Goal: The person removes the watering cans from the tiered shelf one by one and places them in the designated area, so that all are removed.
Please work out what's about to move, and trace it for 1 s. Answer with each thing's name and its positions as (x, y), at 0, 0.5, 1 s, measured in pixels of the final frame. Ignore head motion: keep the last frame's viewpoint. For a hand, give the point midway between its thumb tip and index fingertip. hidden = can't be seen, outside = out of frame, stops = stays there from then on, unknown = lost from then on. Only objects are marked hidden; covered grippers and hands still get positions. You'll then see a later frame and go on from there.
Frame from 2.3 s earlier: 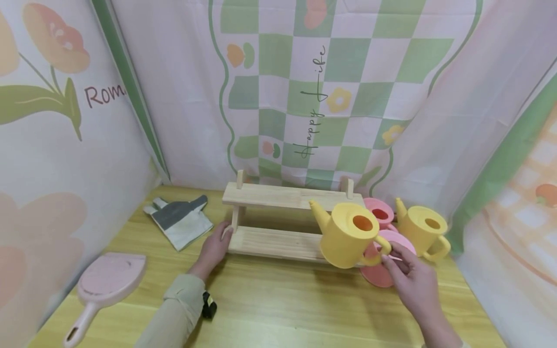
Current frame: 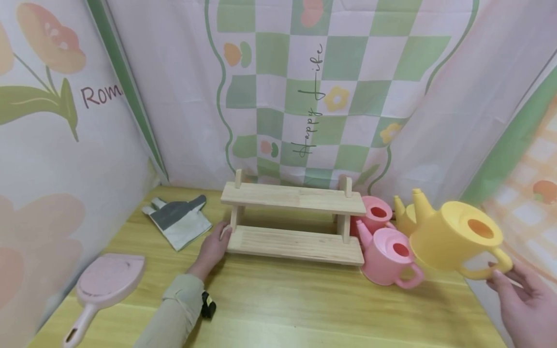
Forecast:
yellow plastic watering can: (455, 238) (468, 248) (459, 263)
right hand: (506, 263) (522, 272) (510, 284)

